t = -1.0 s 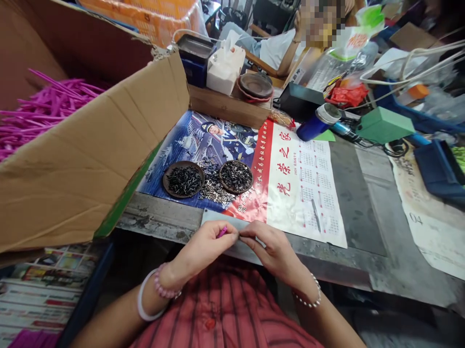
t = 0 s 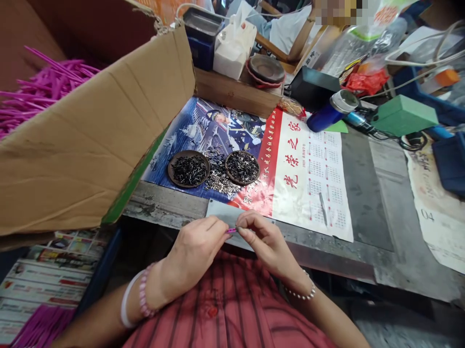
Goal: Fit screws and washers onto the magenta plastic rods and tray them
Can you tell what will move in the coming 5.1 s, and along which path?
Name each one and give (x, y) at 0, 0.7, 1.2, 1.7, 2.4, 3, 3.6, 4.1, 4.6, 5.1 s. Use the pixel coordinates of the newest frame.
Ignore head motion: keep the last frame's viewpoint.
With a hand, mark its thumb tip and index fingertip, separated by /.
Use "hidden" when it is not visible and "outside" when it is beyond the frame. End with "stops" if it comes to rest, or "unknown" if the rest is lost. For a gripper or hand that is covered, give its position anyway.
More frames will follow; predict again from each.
magenta plastic rod: (230, 231) hidden hidden (234, 231) (225, 215) (225, 210) (227, 207) (231, 212) (230, 213) (235, 214)
small screw with washer: (237, 228) hidden hidden hidden (250, 203) (232, 212) (230, 213) (232, 211) hidden hidden
left hand: (229, 232)/(227, 240) (223, 237)/(220, 251) (227, 236)/(230, 237) (226, 234)/(236, 231) (226, 217)/(229, 216) (229, 215)/(228, 214) (231, 211)/(230, 211) (230, 218)/(233, 214) (228, 221)/(234, 216) (228, 224)/(237, 217)
right hand: (239, 228)/(241, 234) (232, 238)/(228, 243) (235, 234)/(236, 240) (244, 221)/(245, 228) (253, 204)/(251, 208) (239, 220)/(230, 213) (236, 214)/(235, 218) (233, 215)/(232, 216) (229, 215)/(234, 219) (234, 215)/(231, 218)

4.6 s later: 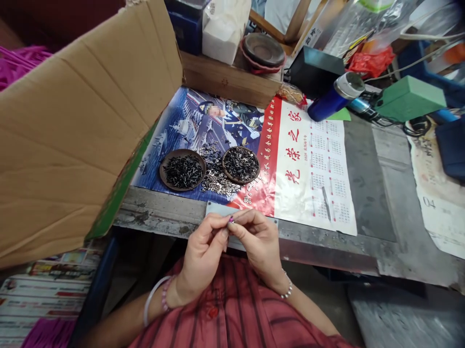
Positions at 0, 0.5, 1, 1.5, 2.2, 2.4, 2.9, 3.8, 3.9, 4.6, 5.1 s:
magenta plastic rod: (230, 220) (236, 221) hidden hidden (238, 233) (239, 230) (234, 226) (228, 222) stops
left hand: (228, 229)/(235, 224) (229, 232)/(239, 225) (230, 235)/(237, 229) (226, 239)/(231, 239) (232, 239)/(239, 236) (232, 240)/(240, 236) (228, 237)/(235, 233) (227, 226)/(230, 220) stops
right hand: (229, 223)/(235, 226) (235, 223)/(232, 227) (235, 227)/(232, 224) (230, 227)/(226, 234) (245, 236)/(236, 248) (241, 231)/(233, 241) (232, 228)/(230, 231) (238, 226)/(231, 220) (239, 226)/(232, 219) (240, 217)/(237, 215) (234, 223)/(232, 220)

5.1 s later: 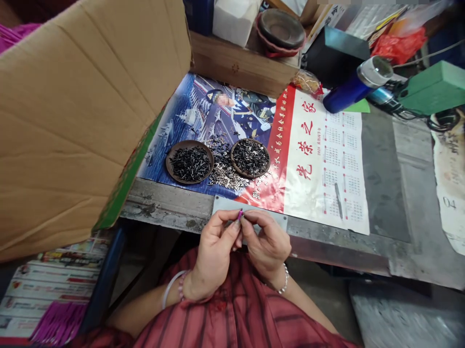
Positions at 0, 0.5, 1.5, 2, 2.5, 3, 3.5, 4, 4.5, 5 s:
magenta plastic rod: (240, 216) (239, 218) (246, 223) (250, 225) (251, 228) (249, 222) (247, 221) (248, 224) (245, 222) (242, 222)
left hand: (240, 223)/(240, 217) (237, 226)/(241, 221) (249, 238)/(253, 236) (246, 234)/(249, 231) (245, 236)/(252, 231) (244, 232)/(252, 228) (241, 232)/(248, 228) (241, 233)/(250, 230) (240, 231)/(245, 225) (237, 231)/(245, 227)
right hand: (243, 218)/(242, 215) (241, 221)/(240, 225) (254, 225)/(251, 243) (252, 228)/(244, 227) (250, 228)/(247, 234) (252, 228)/(248, 223) (249, 226)/(242, 224) (249, 227)/(247, 227) (247, 226)/(242, 220) (245, 224)/(238, 222)

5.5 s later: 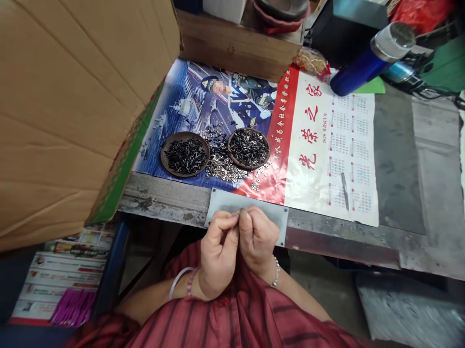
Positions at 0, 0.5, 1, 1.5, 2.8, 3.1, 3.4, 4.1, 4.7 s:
left hand: (236, 227)/(241, 224) (242, 229)/(247, 225) (216, 205)/(227, 207) (225, 207)/(232, 210) (234, 228)/(235, 221) (235, 228)/(234, 221) (235, 227)/(234, 220) (228, 225)/(231, 219) (227, 228)/(232, 221)
right hand: (242, 212)/(235, 226) (250, 217)/(242, 233) (283, 214)/(278, 220) (283, 225)/(278, 236) (237, 218)/(237, 229) (235, 212)/(236, 226) (236, 216)/(235, 216) (235, 212)/(233, 227) (237, 222)/(230, 225)

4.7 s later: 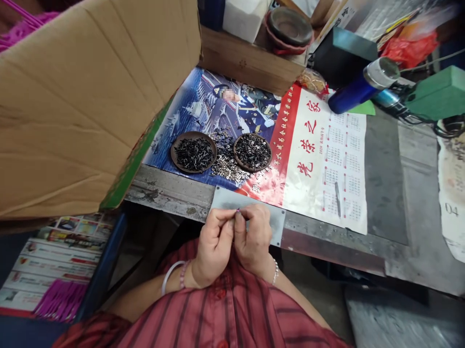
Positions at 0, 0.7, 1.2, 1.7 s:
magenta plastic rod: (238, 211) (233, 219) (226, 225) (173, 237)
small screw with washer: hidden (238, 217) (208, 224) (179, 232)
left hand: (232, 220)/(236, 214) (227, 225)/(233, 220) (220, 231)/(225, 230) (172, 241)/(178, 240)
right hand: (241, 215)/(235, 218) (240, 213)/(239, 222) (233, 220)/(236, 231) (214, 227)/(216, 232)

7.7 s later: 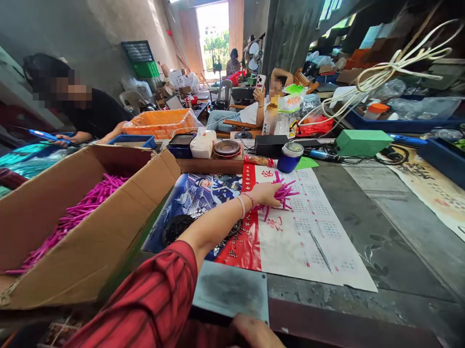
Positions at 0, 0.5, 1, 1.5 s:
bunch of magenta rods: (283, 192) (277, 201) (263, 209) (263, 209)
left hand: (280, 205)/(281, 188) (281, 211)/(281, 192) (182, 251)/(190, 248) (159, 266)/(164, 267)

